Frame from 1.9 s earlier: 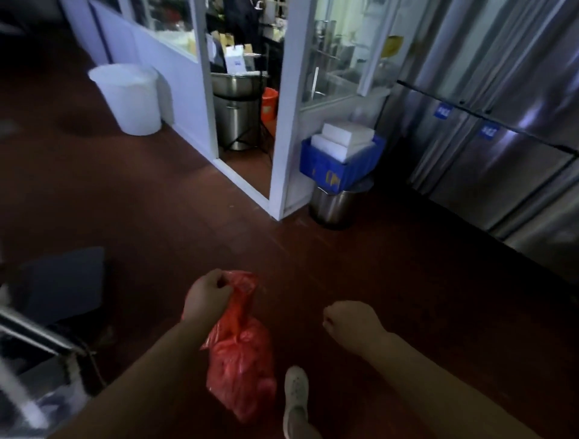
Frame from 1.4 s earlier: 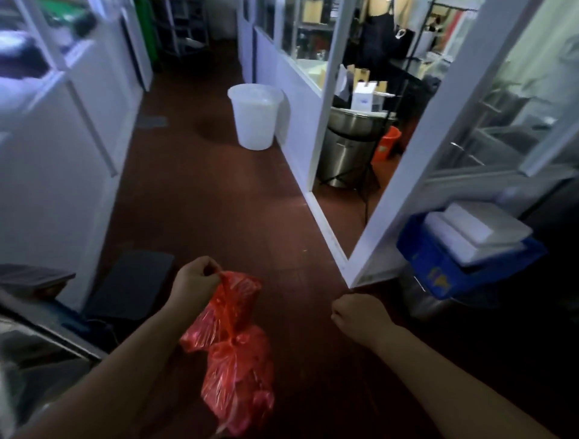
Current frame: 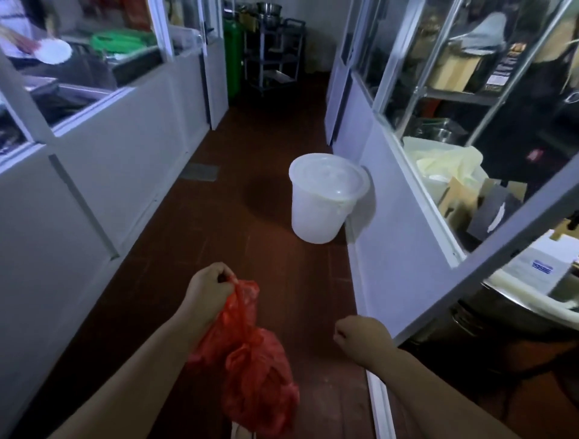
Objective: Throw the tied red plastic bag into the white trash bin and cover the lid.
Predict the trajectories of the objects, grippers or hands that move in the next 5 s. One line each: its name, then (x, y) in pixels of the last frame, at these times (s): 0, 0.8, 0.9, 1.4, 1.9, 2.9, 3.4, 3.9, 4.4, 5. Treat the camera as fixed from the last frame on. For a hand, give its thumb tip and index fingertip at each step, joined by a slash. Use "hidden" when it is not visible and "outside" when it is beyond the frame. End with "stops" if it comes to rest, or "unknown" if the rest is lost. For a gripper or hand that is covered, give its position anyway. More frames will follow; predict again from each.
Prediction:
tied red plastic bag: (248, 353) (281, 181) (283, 175) (281, 168) (275, 176) (274, 138) (298, 93) (325, 121) (318, 151) (311, 132)
white round bin lid: (329, 177) (329, 177) (329, 177) (329, 177) (328, 177) (325, 152) (333, 127) (341, 125) (333, 133) (325, 132)
left hand: (226, 291)/(235, 285) (273, 161)/(276, 158) (274, 158)/(277, 154) (276, 164)/(280, 156) (272, 174)/(275, 168) (271, 132)/(273, 127) (300, 81)/(302, 79) (319, 114)/(322, 111) (317, 145)/(319, 147) (316, 124)/(320, 122)
right hand: (335, 328)/(338, 331) (326, 179)/(328, 184) (325, 171)/(327, 175) (315, 171)/(316, 174) (307, 189)/(311, 185) (330, 142)/(328, 136) (346, 117)/(348, 115) (354, 123)/(356, 120) (346, 135)/(347, 131) (332, 135)/(331, 135)

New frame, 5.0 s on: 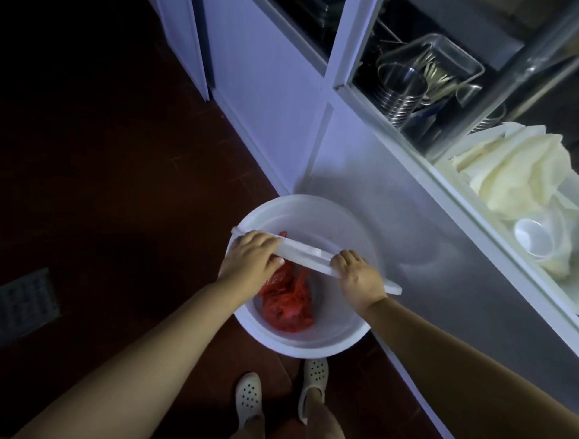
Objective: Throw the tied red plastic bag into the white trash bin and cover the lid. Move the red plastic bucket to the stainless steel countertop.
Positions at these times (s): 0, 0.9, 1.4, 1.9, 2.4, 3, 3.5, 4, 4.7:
white round bin lid: (312, 258) (304, 276) (302, 274) (315, 278) (359, 310) (359, 310) hidden hidden hidden
left hand: (282, 256)/(281, 233) (257, 352)/(258, 331) (260, 360)/(263, 340) (299, 332)/(302, 329) (449, 402)/(440, 393) outside unknown
right hand: (344, 275)/(338, 273) (305, 351)/(298, 335) (316, 349)/(305, 335) (357, 353)/(348, 339) outside outside unknown

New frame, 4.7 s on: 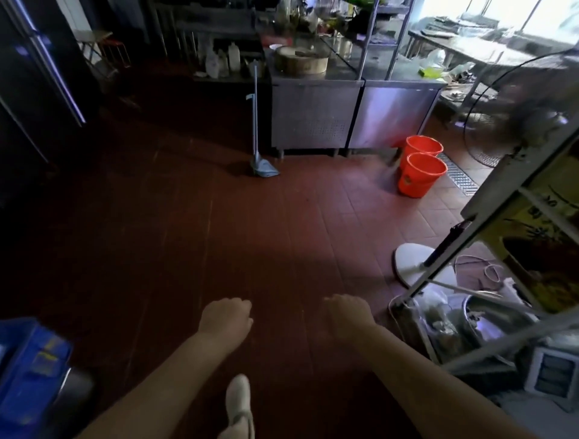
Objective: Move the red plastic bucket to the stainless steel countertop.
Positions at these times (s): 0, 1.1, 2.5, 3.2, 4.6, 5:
left hand: (254, 312)/(247, 312) (338, 122)/(334, 124) (413, 91)/(410, 93) (456, 91)/(454, 93) (466, 99)/(463, 102) (450, 114)/(447, 116)
right hand: (328, 312)/(323, 307) (366, 129)/(367, 131) (435, 105)/(436, 108) (479, 102)/(479, 105) (490, 100)/(489, 103) (463, 111)/(461, 114)

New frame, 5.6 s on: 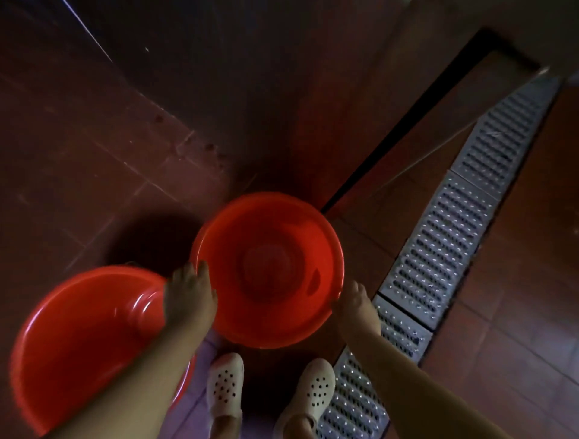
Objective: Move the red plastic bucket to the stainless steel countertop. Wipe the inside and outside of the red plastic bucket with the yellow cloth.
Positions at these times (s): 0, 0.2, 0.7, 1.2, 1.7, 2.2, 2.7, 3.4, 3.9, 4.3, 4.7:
red plastic bucket: (268, 270) (268, 270) (268, 280) outside hidden hidden hidden hidden hidden hidden hidden
left hand: (211, 296)/(199, 268) (208, 288)/(189, 261) (167, 308)/(155, 286) unknown
right hand: (337, 297)/(342, 286) (329, 294)/(336, 281) (353, 317)/(363, 296) unknown

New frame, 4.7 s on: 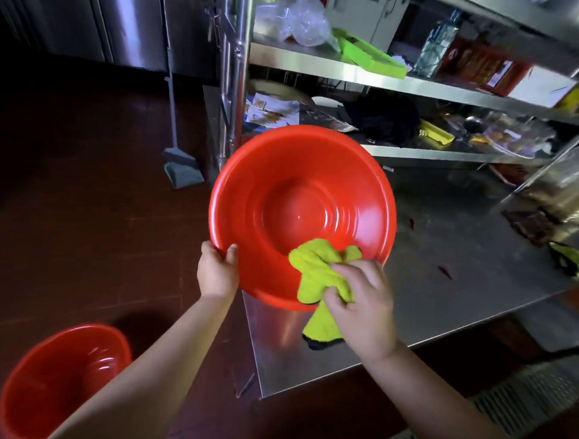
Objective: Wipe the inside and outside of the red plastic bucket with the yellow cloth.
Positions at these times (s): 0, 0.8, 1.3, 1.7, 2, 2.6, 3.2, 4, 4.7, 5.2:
red plastic bucket: (302, 215) (309, 242) (315, 255) (313, 266) (315, 258) (321, 259) (304, 252) (309, 251) stops
yellow cloth with black trim: (323, 285) (293, 279) (273, 290) (269, 296) (279, 282) (294, 275) (274, 279) (263, 297) (288, 255) (266, 286)
left hand: (231, 243)/(222, 252) (215, 247)/(211, 257) (222, 249)/(213, 257) (224, 270)/(217, 276) (227, 268)/(221, 271) (238, 299)/(233, 288) (220, 268)/(212, 268) (225, 295)/(222, 289) (222, 293)/(221, 291) (220, 281)/(214, 283)
right hand: (337, 282)/(332, 264) (270, 269)/(271, 259) (251, 278)/(259, 254) (247, 287)/(259, 262) (257, 271)/(269, 251) (271, 262)/(281, 250) (253, 275)/(261, 251) (236, 295)/(249, 270) (266, 252)/(277, 234) (245, 289)/(250, 261)

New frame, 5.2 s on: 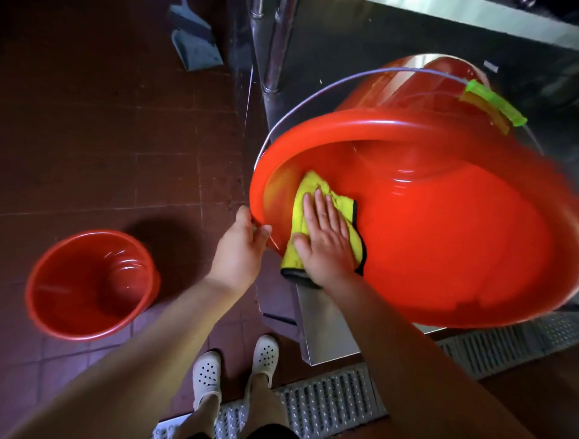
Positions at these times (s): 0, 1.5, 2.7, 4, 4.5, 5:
red plastic bucket: (418, 195) (409, 205) (402, 197) (414, 214) (416, 203) (416, 218)
yellow cloth with black trim: (322, 231) (350, 199) (313, 229) (329, 235) (363, 198) (319, 240)
left hand: (266, 224)/(257, 226) (263, 246)/(257, 229) (259, 245)/(260, 230) (271, 236)/(265, 233) (271, 229)/(267, 214) (268, 231)/(265, 229)
right hand: (297, 235)/(307, 195) (326, 191)/(340, 165) (280, 232)/(299, 193) (303, 241)/(313, 200) (338, 192)/(350, 164) (292, 249)/(304, 206)

